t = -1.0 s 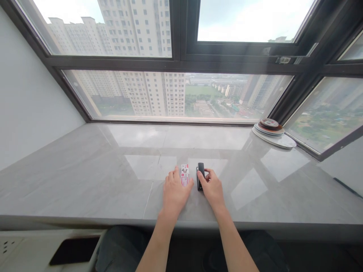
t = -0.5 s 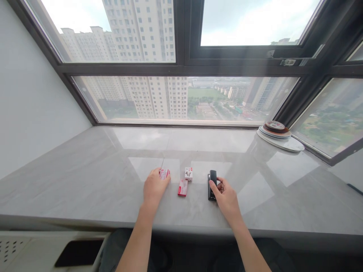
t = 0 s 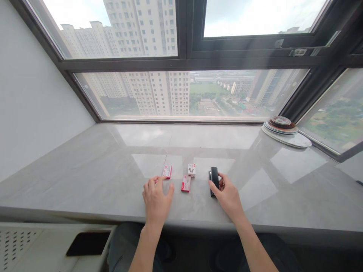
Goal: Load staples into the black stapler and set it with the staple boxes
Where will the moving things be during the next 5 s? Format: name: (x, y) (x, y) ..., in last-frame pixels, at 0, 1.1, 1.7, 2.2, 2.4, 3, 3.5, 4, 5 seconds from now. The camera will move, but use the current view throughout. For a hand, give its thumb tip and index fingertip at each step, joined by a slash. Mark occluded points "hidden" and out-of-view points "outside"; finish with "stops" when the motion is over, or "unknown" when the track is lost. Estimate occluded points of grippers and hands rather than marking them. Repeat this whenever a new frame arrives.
black stapler: (214, 181) (206, 183) (209, 184) (209, 184) (209, 184) (209, 183) (210, 184) (210, 182) (203, 180)
pink staple box: (186, 184) (186, 184) (196, 198) (194, 199) (192, 197) (189, 197) (199, 197) (201, 196) (169, 195)
left hand: (171, 185)/(167, 177) (192, 205)/(194, 188) (191, 205)/(191, 195) (190, 203)/(191, 193) (190, 203)/(191, 193) (189, 203)/(189, 193) (186, 193)/(184, 202) (196, 194)/(196, 188) (171, 196)/(168, 195)
right hand: (212, 181)/(216, 175) (225, 171)/(216, 171) (203, 196)/(206, 203) (198, 187)/(197, 188) (194, 187)/(194, 186) (193, 198)/(192, 199) (213, 197)/(216, 206) (226, 183)/(224, 178) (205, 183)/(207, 180)

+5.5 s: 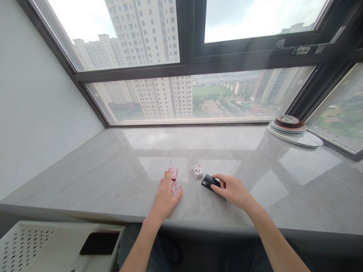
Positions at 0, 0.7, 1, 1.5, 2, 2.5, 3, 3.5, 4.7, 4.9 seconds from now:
black stapler: (211, 183) (201, 185) (175, 183) (161, 177) stops
pink staple box: (173, 173) (186, 174) (163, 173) (150, 168) stops
pink staple box: (175, 188) hidden hidden hidden hidden hidden (154, 181) stops
small white patterned box: (198, 172) (193, 176) (169, 174) (156, 169) stops
left hand: (179, 188)/(175, 172) (193, 188)/(195, 176) (169, 186)/(172, 175) (156, 177)/(159, 170) (156, 175)/(159, 168) (156, 175)/(158, 168) outside/(199, 262) (230, 261)/(233, 247) (195, 196)/(190, 179) (195, 196)/(190, 178)
right hand: (214, 186)/(213, 181) (203, 185)/(198, 178) (176, 184)/(172, 174) (162, 179)/(160, 174) (161, 178)/(160, 177) (170, 179)/(170, 171) (217, 193)/(216, 178) (215, 193)/(214, 178) unknown

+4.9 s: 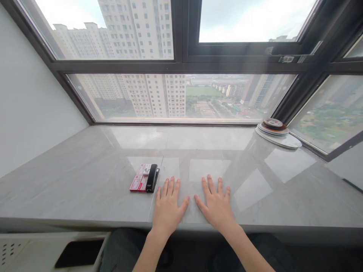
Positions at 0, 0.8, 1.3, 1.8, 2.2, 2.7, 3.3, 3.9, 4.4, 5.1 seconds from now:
black stapler: (152, 178) (152, 178) (162, 180) (191, 175) (203, 174) (202, 174) (202, 174) (202, 174) (202, 174) (204, 176)
pink staple box: (143, 184) (143, 184) (143, 184) (143, 184) (143, 184) (156, 186) (202, 193) (192, 193) (202, 192) (202, 198)
left hand: (187, 198)/(182, 179) (181, 197)/(183, 191) (179, 204)/(178, 214) (188, 197)/(191, 183) (185, 191)/(185, 176) (160, 198)/(159, 186) (191, 198)/(192, 184) (191, 199)/(193, 184) (191, 195)/(191, 184) (187, 186)/(187, 179)
right hand: (198, 196)/(204, 179) (189, 184)/(195, 176) (157, 176)/(159, 166) (186, 176)/(184, 168) (227, 168)/(218, 165) (219, 197)/(215, 196) (212, 190)/(215, 196) (199, 193)/(199, 195) (211, 195)/(211, 189) (198, 191)/(195, 190)

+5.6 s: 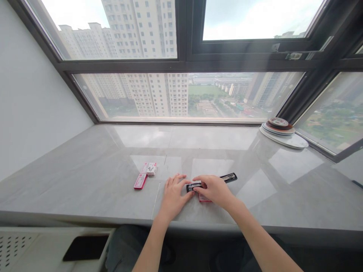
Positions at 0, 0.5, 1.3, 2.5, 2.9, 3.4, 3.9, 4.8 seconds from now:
black stapler: (211, 182) (212, 183) (199, 182) (202, 188) stops
pink staple box: (145, 168) (145, 168) (145, 168) (145, 168) (145, 168) (145, 168) (144, 168) (195, 192)
pink staple box: (140, 181) (140, 181) (140, 181) (141, 180) (162, 194) (195, 194) (194, 195) hidden
left hand: (192, 192)/(192, 184) (192, 191)/(193, 184) (188, 190)/(191, 181) (153, 180)/(149, 173) (165, 203)/(163, 184) (202, 211)/(199, 188) (148, 166)/(152, 159) (199, 207)/(198, 184)

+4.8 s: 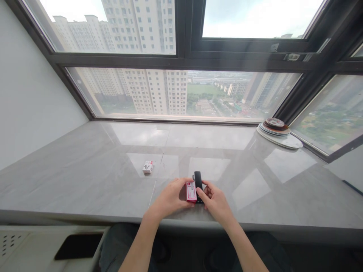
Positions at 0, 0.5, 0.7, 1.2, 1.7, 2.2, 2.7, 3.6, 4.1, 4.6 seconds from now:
black stapler: (199, 187) (199, 187) (199, 187) (199, 186) (254, 180) (269, 179) stops
pink staple box: (191, 190) (191, 190) (191, 190) (191, 190) (249, 185) (262, 182) stops
small white patterned box: (148, 167) (148, 167) (164, 170) (190, 176) (241, 170) (253, 170) stops
left hand: (194, 205)/(194, 182) (147, 163)/(145, 162) (164, 167)/(164, 167) (191, 175)/(189, 174) (244, 170)/(235, 168) (242, 173)/(233, 171) (182, 190)/(182, 175) (185, 192)/(182, 175) stops
right hand: (200, 188)/(199, 183) (196, 207)/(205, 181) (194, 205)/(197, 182) (196, 204)/(194, 184) (251, 196)/(246, 187) (272, 189)/(281, 172) (201, 190)/(203, 174) unknown

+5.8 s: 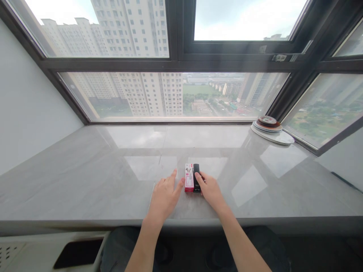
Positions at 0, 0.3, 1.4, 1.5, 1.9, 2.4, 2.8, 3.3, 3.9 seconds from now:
black stapler: (197, 178) (196, 178) (208, 184) (208, 183) (208, 182) (195, 183) (204, 183) stops
pink staple box: (189, 181) (178, 180) (148, 176) stops
pink staple box: hidden hidden (174, 186) (175, 186) (186, 194) (189, 198) (192, 197) (195, 196) (185, 199)
small white patterned box: (189, 168) (178, 170) (177, 167) stops
left hand: (182, 183)/(178, 171) (182, 182)/(175, 169) (163, 187)/(161, 180) (177, 185)/(175, 177) (188, 198)/(186, 188) (187, 205)/(190, 188) (184, 204)/(186, 195) (183, 204)/(185, 194) (183, 205)/(186, 192)
right hand: (198, 174)/(195, 180) (199, 175)/(196, 176) (206, 185)/(209, 178) (207, 186)/(209, 179) (211, 185)/(207, 176) (202, 173)/(199, 172) (213, 187)/(211, 197) (206, 189)/(208, 193) (184, 184)/(184, 186)

